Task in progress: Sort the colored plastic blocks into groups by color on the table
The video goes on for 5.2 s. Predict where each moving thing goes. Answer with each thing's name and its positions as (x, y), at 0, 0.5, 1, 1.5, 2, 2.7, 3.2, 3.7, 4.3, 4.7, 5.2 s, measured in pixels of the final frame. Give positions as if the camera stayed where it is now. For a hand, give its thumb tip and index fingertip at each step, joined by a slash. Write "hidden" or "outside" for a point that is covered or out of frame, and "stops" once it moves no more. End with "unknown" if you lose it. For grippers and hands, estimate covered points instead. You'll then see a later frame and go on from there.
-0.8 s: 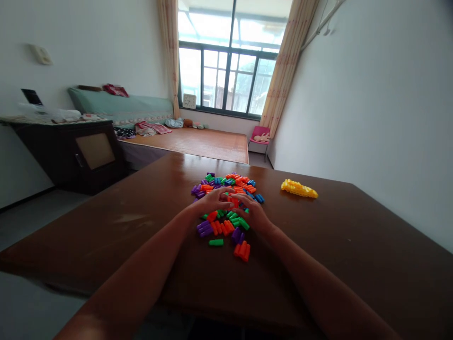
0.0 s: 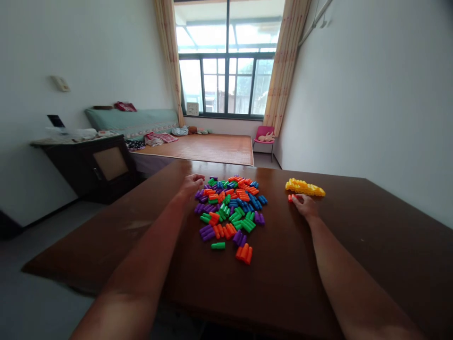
small orange block: hidden (211, 196) (237, 194) (295, 190) (293, 194) (292, 193) stops
left hand: (206, 181)/(206, 180) (214, 201)/(215, 196) (238, 200)/(233, 197) (236, 192)/(235, 193) (230, 190)/(229, 192) (221, 203)/(223, 196) (243, 202)/(247, 195) (227, 195)/(230, 190) (222, 194)/(228, 188) (228, 197)/(232, 196) (238, 196)/(234, 195)
right hand: (292, 197)/(295, 196) (289, 194)/(285, 186) (240, 206)/(239, 191) (291, 187)/(292, 185) (293, 195)/(294, 191) (289, 194)/(285, 184) (273, 197)/(266, 189) (272, 197)/(264, 191) (271, 198)/(264, 194) (269, 198)/(263, 195) (247, 200)/(246, 188)

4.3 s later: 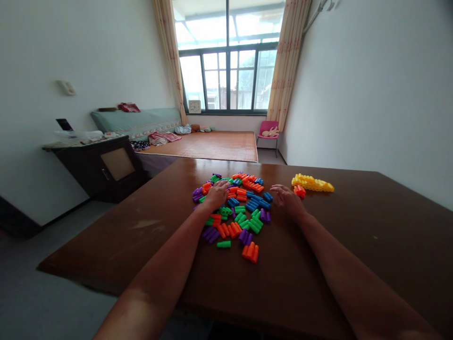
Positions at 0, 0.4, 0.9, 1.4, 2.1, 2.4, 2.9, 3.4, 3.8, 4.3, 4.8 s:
orange two-peg block: (241, 195) (241, 195) (247, 190) (243, 197) (237, 200) (235, 193) (246, 190) (308, 183) (308, 193) stops
left hand: (227, 191)/(232, 185) (233, 194)/(238, 193) (243, 194)/(239, 193) (240, 199)/(246, 191) (235, 199)/(237, 193) (235, 188)/(238, 189) (244, 187)/(247, 187) (243, 186)/(244, 187) (238, 192)/(240, 190) (238, 208)/(241, 197) (245, 193)/(241, 191)
right hand: (277, 195)/(270, 190) (275, 194)/(268, 192) (252, 197)/(251, 185) (263, 195)/(256, 189) (258, 199)/(252, 194) (260, 196)/(255, 193) (249, 199)/(248, 183) (298, 186)/(300, 178) (309, 196)/(307, 186) (307, 187)/(302, 177) (243, 204)/(241, 193)

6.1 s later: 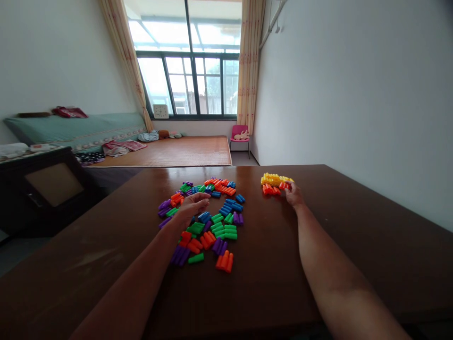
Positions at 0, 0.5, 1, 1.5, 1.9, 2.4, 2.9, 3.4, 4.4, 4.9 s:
orange ridged block: (287, 191) (285, 195) (268, 197) hidden hidden hidden (269, 198) stops
orange ridged block: hidden hidden hidden hidden hidden (204, 201) (208, 196) (242, 191) (267, 189) (277, 188)
left hand: (211, 200)/(209, 198) (211, 202)/(209, 199) (211, 202)/(210, 199) (213, 190)/(213, 187) (219, 190)/(219, 183) (205, 205)/(209, 200) (208, 199)/(209, 192) (227, 221)/(231, 209) (233, 220)/(235, 215) (233, 220)/(235, 214)

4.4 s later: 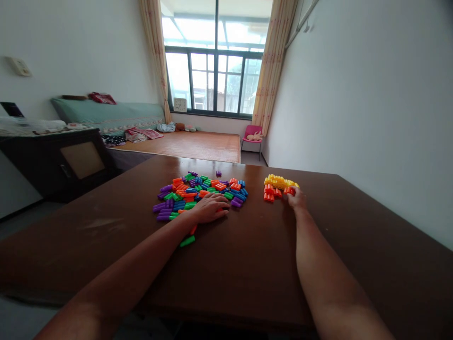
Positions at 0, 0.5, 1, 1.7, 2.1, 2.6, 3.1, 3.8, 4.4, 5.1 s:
orange ridged block: (268, 190) (280, 191) (278, 193) hidden hidden hidden hidden hidden hidden hidden
orange ridged block: hidden hidden hidden (216, 184) (217, 183) (243, 185) (288, 195) (285, 195) hidden hidden
left hand: (228, 214)/(231, 209) (228, 213)/(231, 208) (220, 193)/(221, 194) (216, 181)/(212, 187) (216, 186)/(217, 181) (243, 190)/(238, 184) (224, 185)/(222, 183) (232, 183)/(231, 179) (230, 183)/(231, 176) (236, 186)/(239, 178)

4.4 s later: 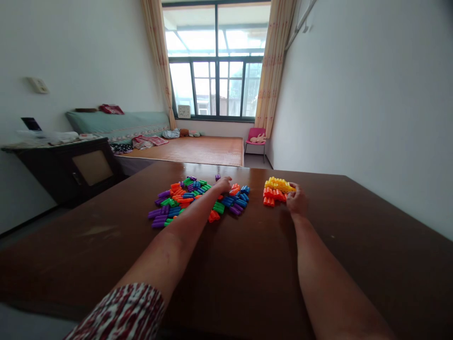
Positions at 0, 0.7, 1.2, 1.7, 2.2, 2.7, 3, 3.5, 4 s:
orange ridged block: (234, 190) (235, 185) (249, 191) (286, 190) (291, 194) (290, 198) hidden hidden hidden
orange ridged block: hidden hidden hidden hidden hidden (173, 190) (173, 190) (175, 189) (185, 181)
heap of mixed colored blocks: (197, 198) (197, 198) (197, 198) (197, 198) (197, 198) (184, 203) (185, 204) (185, 208) (185, 208)
left hand: (229, 188)/(231, 180) (235, 190)/(238, 182) (247, 198)/(250, 187) (246, 202)/(250, 193) (224, 212)/(231, 206) (248, 216)/(252, 209) (234, 210)/(234, 205) (176, 189)/(176, 184) (188, 185)/(187, 182)
right hand: (292, 193)/(289, 184) (278, 189)/(275, 182) (252, 197)/(251, 189) (280, 193)/(283, 187) (289, 199)/(287, 190) (298, 197)/(297, 188) (297, 198)/(296, 189) (297, 197)/(296, 189) (282, 188)/(280, 180)

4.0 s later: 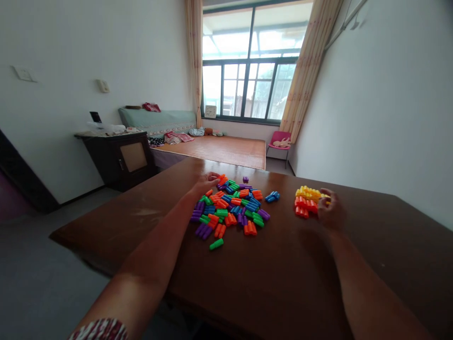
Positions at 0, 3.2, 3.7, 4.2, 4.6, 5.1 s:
orange ridged block: (222, 178) (332, 216) (334, 217) hidden hidden hidden
orange ridged block: hidden (230, 217) (246, 208) (326, 195) (336, 213) (337, 214)
left hand: (222, 182)/(221, 180) (230, 224)/(235, 221) (247, 211)/(249, 205) (245, 199)/(247, 192) (246, 201)/(247, 199) (246, 234)/(254, 231)
right hand: (320, 198)/(318, 190) (344, 213)/(340, 203) (267, 200)/(265, 196) (326, 195)/(329, 198) (334, 208)/(343, 216) (327, 196)/(325, 194)

